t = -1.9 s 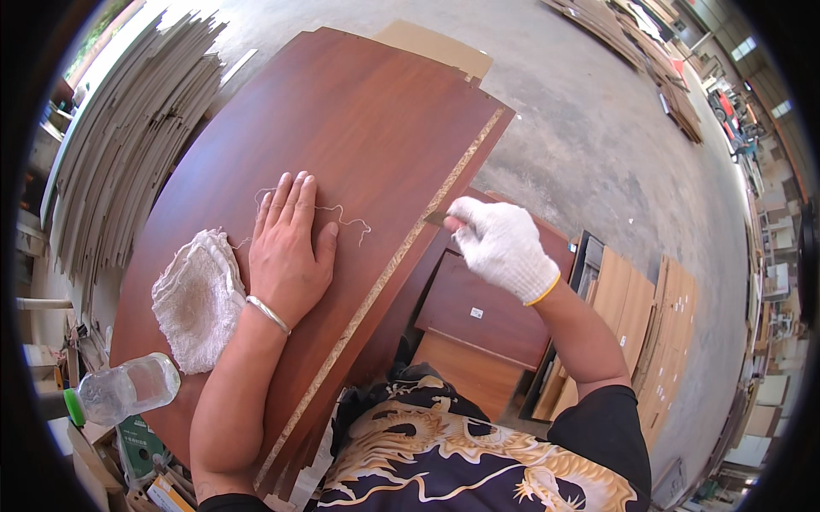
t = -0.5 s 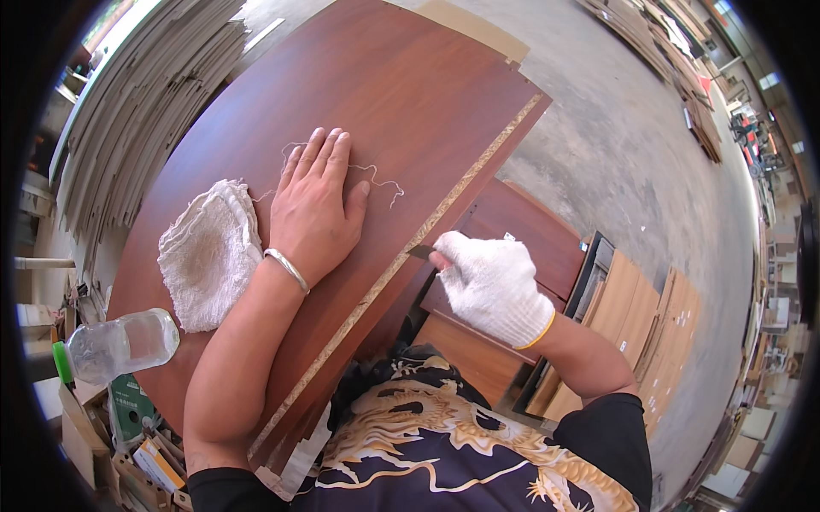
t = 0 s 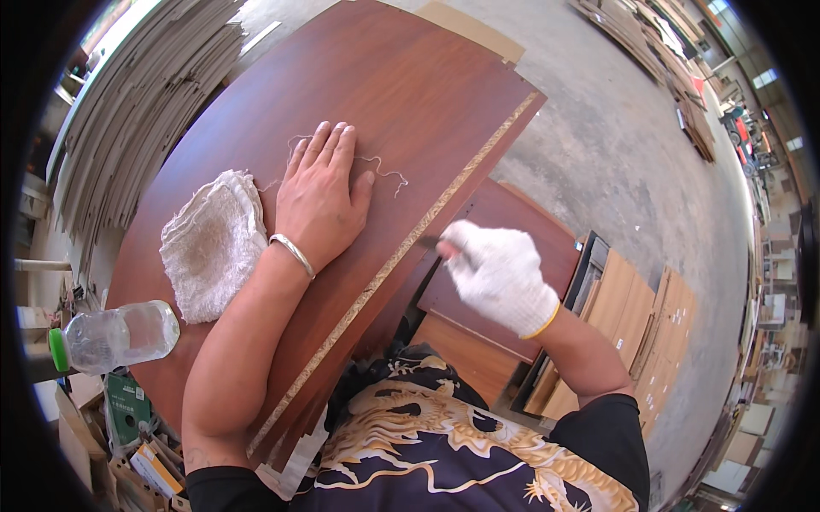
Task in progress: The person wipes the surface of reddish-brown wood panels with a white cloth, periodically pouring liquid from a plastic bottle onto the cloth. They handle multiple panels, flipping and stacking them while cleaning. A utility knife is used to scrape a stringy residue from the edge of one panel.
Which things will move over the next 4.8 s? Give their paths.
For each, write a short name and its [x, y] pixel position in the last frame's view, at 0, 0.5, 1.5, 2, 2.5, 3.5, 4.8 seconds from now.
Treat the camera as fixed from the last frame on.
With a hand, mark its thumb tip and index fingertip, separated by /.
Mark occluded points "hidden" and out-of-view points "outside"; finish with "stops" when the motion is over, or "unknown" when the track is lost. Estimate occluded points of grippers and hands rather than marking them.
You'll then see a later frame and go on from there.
small metal scraper blade: [429, 242] [439, 222] [537, 113] [476, 203] [517, 159] hidden [506, 150]
right hand: [450, 239]/[460, 238] [448, 236]/[456, 232] [545, 120]/[540, 94] [507, 200]/[475, 168] [523, 162]/[500, 135] [528, 158]/[506, 129] [515, 167]/[513, 125]

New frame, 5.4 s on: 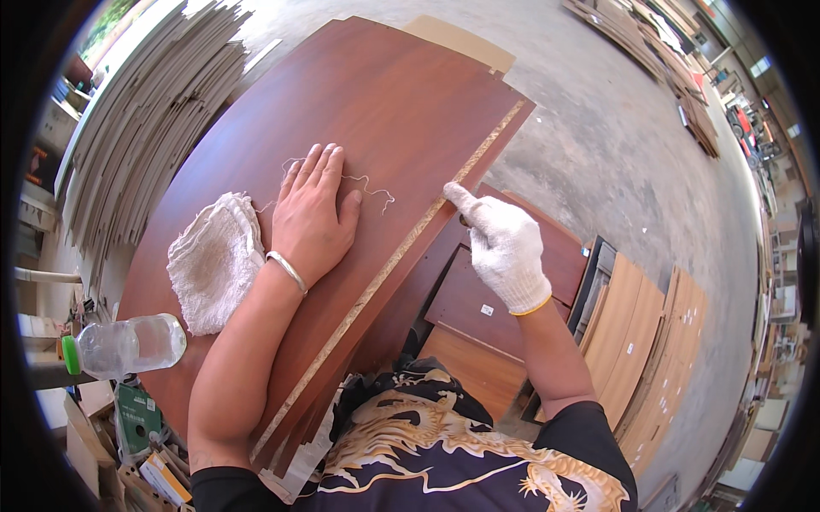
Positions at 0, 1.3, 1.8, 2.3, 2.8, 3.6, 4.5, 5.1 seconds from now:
small metal scraper blade: [464, 220] [449, 211] [458, 218] [434, 228] [415, 244] [241, 367] [338, 406] hidden
white cloth: [215, 262] [215, 262] [215, 262] [215, 262] [215, 262] [215, 262] [226, 251] [251, 270]
left hand: [351, 191]/[336, 146] [387, 436]/[400, 394] [245, 470]/[226, 446] [240, 455]/[227, 438] [239, 454]/[230, 437] [247, 465]/[220, 441] [326, 396]/[333, 402] [322, 361]/[327, 369]
right hand: [477, 229]/[451, 191] [467, 231]/[449, 201] [466, 236]/[455, 203] [448, 238]/[428, 209] [439, 261]/[417, 228] [257, 387]/[255, 377] [263, 268]/[244, 250] [301, 291]/[268, 273]

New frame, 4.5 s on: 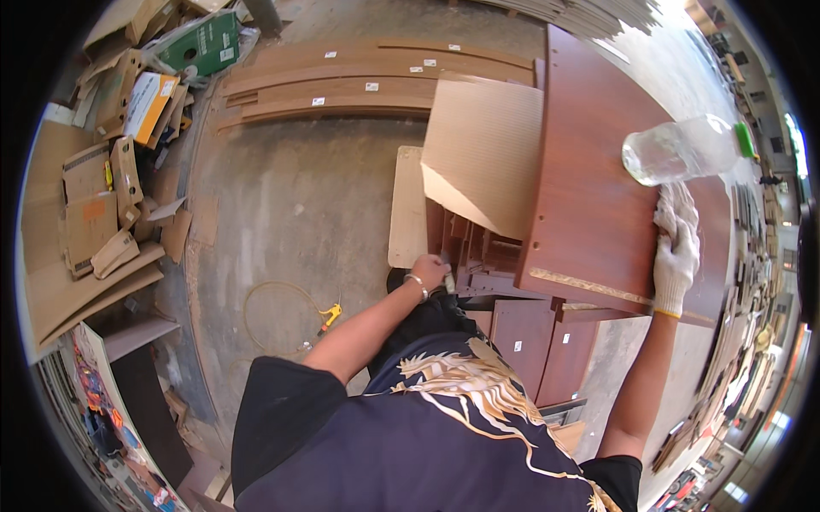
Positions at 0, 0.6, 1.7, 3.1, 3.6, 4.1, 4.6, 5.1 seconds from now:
white cloth: [675, 207] [678, 238] [662, 331] [636, 379] [636, 383] [661, 330] [655, 379] [612, 369]
clear plastic bottle with green cap: [685, 150] [685, 150] [693, 177] [728, 255] stops
left hand: [454, 263]/[449, 272] [493, 247]/[484, 254] [669, 187]/[673, 153] [680, 287]/[699, 251] [680, 352]/[672, 341] [663, 356]/[659, 327] [638, 388]/[653, 384] [698, 251]/[721, 219]
right hand: [668, 236]/[673, 219] [669, 273]/[676, 249] [664, 365]/[674, 343] [652, 410]/[649, 382] [651, 409]/[650, 375] [621, 375]/[660, 375] [633, 412]/[646, 366] [623, 377]/[626, 363]

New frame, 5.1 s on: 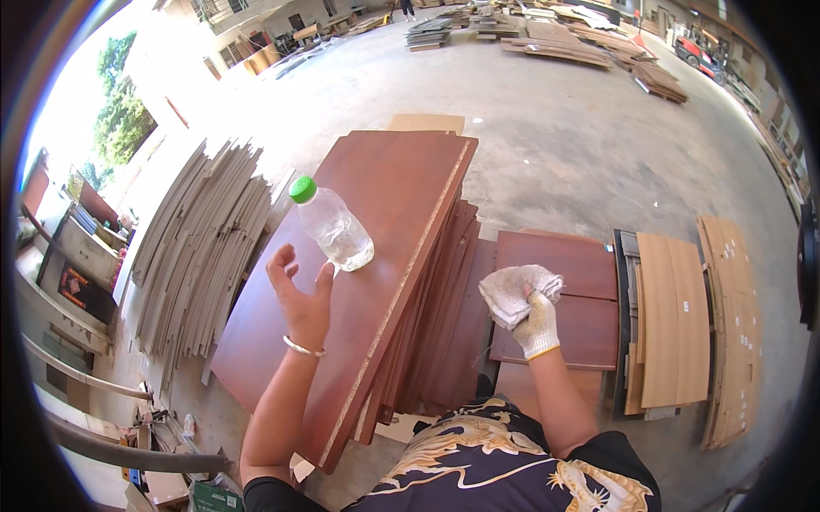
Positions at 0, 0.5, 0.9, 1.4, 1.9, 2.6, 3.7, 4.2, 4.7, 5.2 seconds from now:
white cloth: [518, 292] [493, 240] [495, 234] [498, 222] [400, 326] [472, 144] [457, 194] [434, 271] [430, 273] [426, 290]
clear plastic bottle with green cap: [333, 227] [406, 216] [402, 224] [360, 198] [315, 217] [310, 228] [301, 230] [307, 216] [321, 200] [333, 196]
left hand: [338, 268]/[303, 242] [411, 227]/[412, 195] [407, 225]/[424, 213] [365, 213]/[341, 187] [346, 250]/[322, 230] [343, 263]/[327, 251] [338, 263]/[320, 252] [344, 251]/[323, 235] [351, 235]/[328, 219] [352, 220]/[327, 208]
right hand: [525, 280]/[516, 270] [519, 235]/[492, 222] [517, 224]/[486, 216] [520, 212]/[505, 200] [406, 343]/[383, 318] [471, 181]/[472, 161] [462, 206]/[452, 192] [436, 273]/[429, 252] [442, 281]/[427, 266] [431, 322]/[420, 297]

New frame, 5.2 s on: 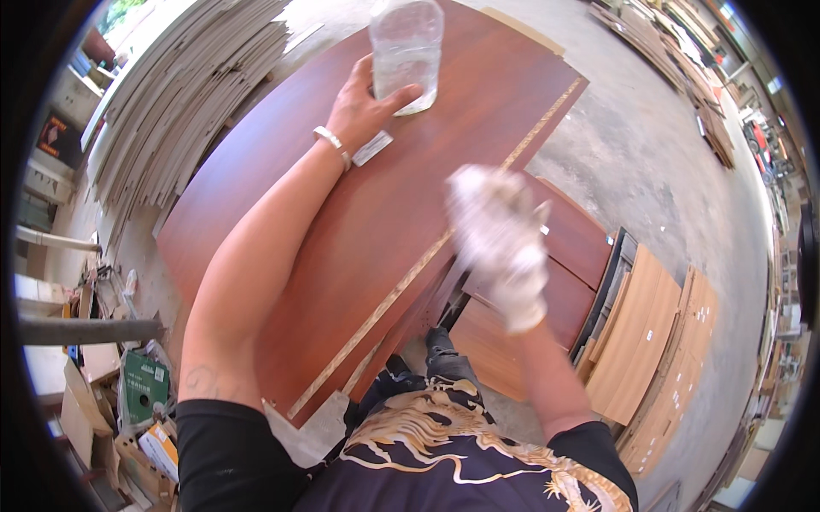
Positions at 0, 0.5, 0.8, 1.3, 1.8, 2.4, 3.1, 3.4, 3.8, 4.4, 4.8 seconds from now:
white cloth: [487, 218] [394, 399] [677, 258] [566, 320] [522, 333] [516, 335] [503, 331] [525, 345] [522, 337] [539, 323] [706, 208]
clear plastic bottle with green cap: [407, 51] [409, 49] [561, 198] [496, 358] [493, 352] [492, 352] [482, 350] [503, 361] [500, 360] [510, 336] [598, 217]
large reddish-brown wood panel: [384, 173] [384, 173] [384, 173] [384, 173] [374, 141] [343, 171] [234, 48] [248, 104] [299, 162] [361, 181] [403, 184]
left hand: [423, 89]/[387, 63] [420, 88]/[389, 67] [514, 261]/[491, 200] [455, 336]/[450, 268] [337, 366]/[341, 320] [264, 369]/[255, 329] unknown
right hand: [477, 259]/[475, 223] [408, 436]/[367, 403] [659, 294]/[661, 267] [546, 331]/[570, 300] [524, 347]/[536, 331] [518, 346]/[527, 334] [511, 344]/[522, 333] [523, 355]/[536, 348] [524, 347]/[534, 337] [539, 335]/[553, 320] [687, 223]/[702, 181]

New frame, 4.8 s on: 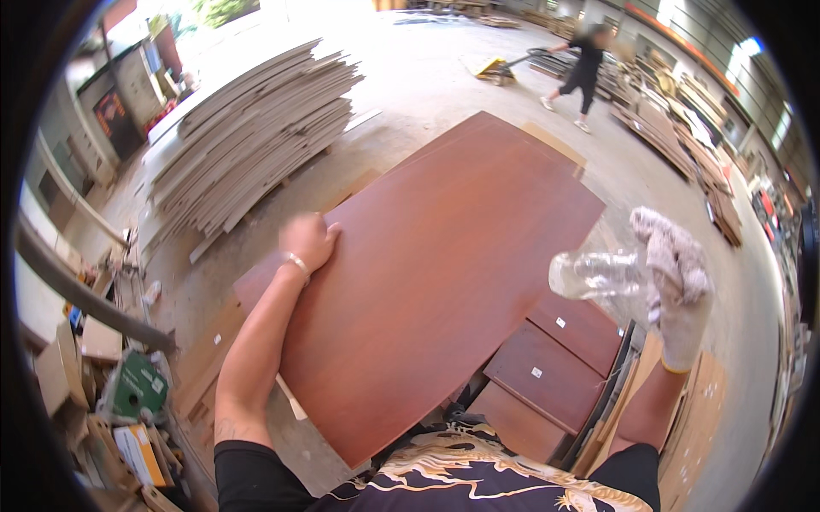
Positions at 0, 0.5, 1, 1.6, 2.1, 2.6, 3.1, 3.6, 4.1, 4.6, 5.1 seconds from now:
white cloth: [669, 256] [435, 176] [562, 182] [561, 281] [563, 252] [646, 234] [589, 210] [592, 199] [553, 243] [513, 289] [572, 223]
clear plastic bottle with green cap: [600, 274] [447, 234] [468, 205] [500, 213] [507, 203] [425, 170] [393, 183] [384, 180] [392, 173] [412, 163] [424, 161]
left hand: [336, 228]/[321, 230] [443, 265]/[425, 210] [475, 232]/[460, 202] [487, 215]/[504, 205] [494, 203]/[508, 197] [440, 185]/[426, 167] [416, 224]/[403, 206] [408, 220]/[393, 201] [412, 214]/[402, 197] [427, 203]/[411, 181] [438, 204]/[422, 180]
right hand: [657, 267]/[665, 240] [442, 187]/[449, 153] [579, 187]/[566, 179] [593, 282]/[565, 260] [594, 249]/[564, 232] [641, 241]/[639, 231] [584, 224]/[578, 213] [581, 221]/[578, 212] [547, 268]/[544, 248] [512, 298]/[511, 273] [564, 238]/[563, 223]

